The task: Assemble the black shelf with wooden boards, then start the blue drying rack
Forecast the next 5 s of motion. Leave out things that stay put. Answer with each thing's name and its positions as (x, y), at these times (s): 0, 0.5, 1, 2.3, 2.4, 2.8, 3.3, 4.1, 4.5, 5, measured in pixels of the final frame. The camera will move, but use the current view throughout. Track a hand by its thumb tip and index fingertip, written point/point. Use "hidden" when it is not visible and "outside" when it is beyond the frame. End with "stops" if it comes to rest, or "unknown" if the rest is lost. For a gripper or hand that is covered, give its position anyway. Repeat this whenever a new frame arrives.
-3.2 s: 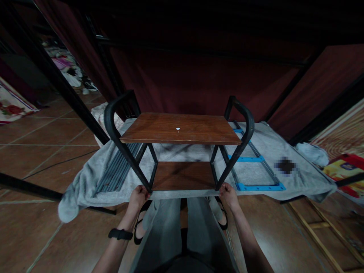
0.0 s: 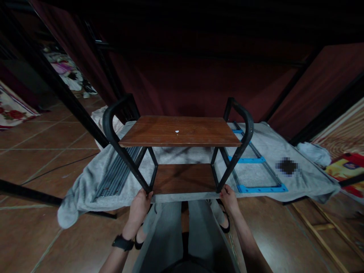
left hand: (151, 192)/(149, 192) (143, 177)/(132, 160) unknown
right hand: (221, 187)/(220, 190) (237, 165)/(232, 165) (251, 145)/(245, 141) (256, 144)/(248, 142) (256, 144)/(250, 142) (257, 145)/(253, 142) (255, 144)/(251, 142) stops

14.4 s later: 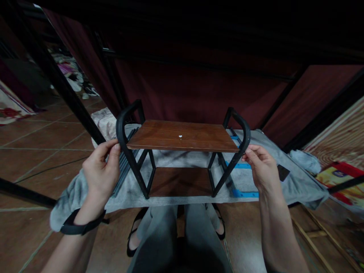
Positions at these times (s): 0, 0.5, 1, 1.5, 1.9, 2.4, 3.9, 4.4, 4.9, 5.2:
left hand: (120, 147)/(120, 140) (119, 146)/(119, 141) (117, 148)/(119, 144) (117, 146)/(117, 143) (112, 145)/(114, 143) (113, 134)/(120, 137) unknown
right hand: (246, 150)/(245, 149) (246, 150)/(245, 149) (245, 150)/(244, 149) (244, 149)/(243, 148) (243, 147)/(241, 146) (244, 144)/(241, 144) (224, 125)/(223, 130) unknown

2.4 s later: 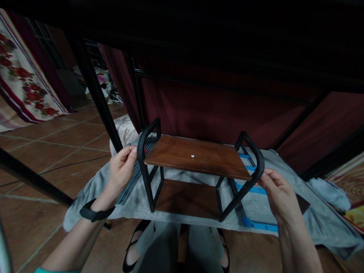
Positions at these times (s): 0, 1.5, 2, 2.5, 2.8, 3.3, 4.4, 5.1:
right hand: (260, 172)/(257, 172) (239, 148)/(238, 152) unknown

